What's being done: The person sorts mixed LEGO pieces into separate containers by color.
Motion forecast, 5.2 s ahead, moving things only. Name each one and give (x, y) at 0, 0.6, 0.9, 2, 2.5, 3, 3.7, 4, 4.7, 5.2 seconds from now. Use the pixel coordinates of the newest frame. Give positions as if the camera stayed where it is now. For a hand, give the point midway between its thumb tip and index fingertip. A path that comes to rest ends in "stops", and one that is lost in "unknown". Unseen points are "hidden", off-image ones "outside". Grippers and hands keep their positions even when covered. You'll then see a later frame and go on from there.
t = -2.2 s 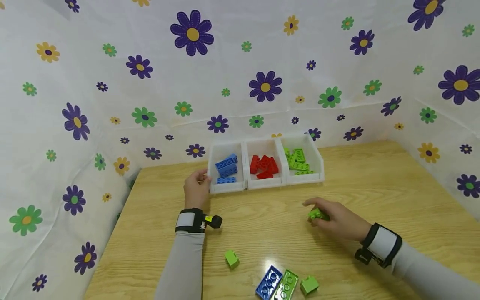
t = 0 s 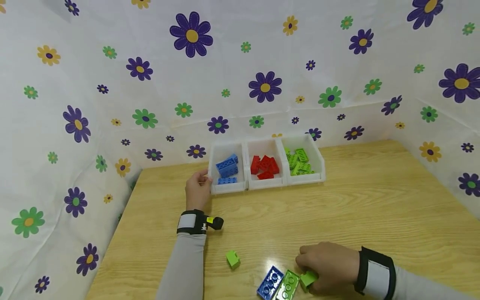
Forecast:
small green LEGO brick: (308, 278) (287, 218) (290, 184) (293, 159) hidden hidden hidden hidden hidden hidden
small green LEGO brick: (233, 259) (233, 259) (233, 259) (233, 259) (233, 259) (259, 222) (302, 169) hidden hidden hidden
right hand: (298, 273) (275, 220) (278, 181) (275, 164) (225, 254) (245, 221) (288, 167) (287, 165) (285, 157) (250, 247)

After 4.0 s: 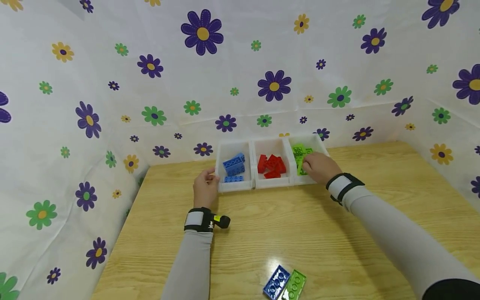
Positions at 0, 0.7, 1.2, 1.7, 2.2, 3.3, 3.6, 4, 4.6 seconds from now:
long blue LEGO piece: (277, 283) (277, 283) (277, 283) (269, 244) (285, 209) (230, 173) (240, 173) stops
left hand: (212, 171) (212, 171) (212, 171) (212, 171) (211, 171) (212, 171) (211, 172) (212, 172) (232, 194)
right hand: (294, 165) (292, 157) (256, 246) (253, 243) (264, 196) (221, 168) (247, 155) (306, 150) (312, 154)

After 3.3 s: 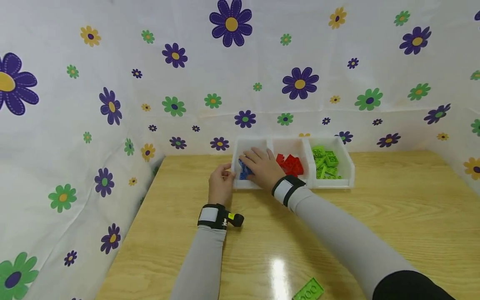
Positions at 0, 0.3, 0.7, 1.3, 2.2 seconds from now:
long blue LEGO piece: (246, 170) (256, 171) stops
left hand: (227, 168) (227, 168) (227, 168) (248, 192) unknown
right hand: (237, 165) (265, 154) (327, 153) (333, 157) unknown

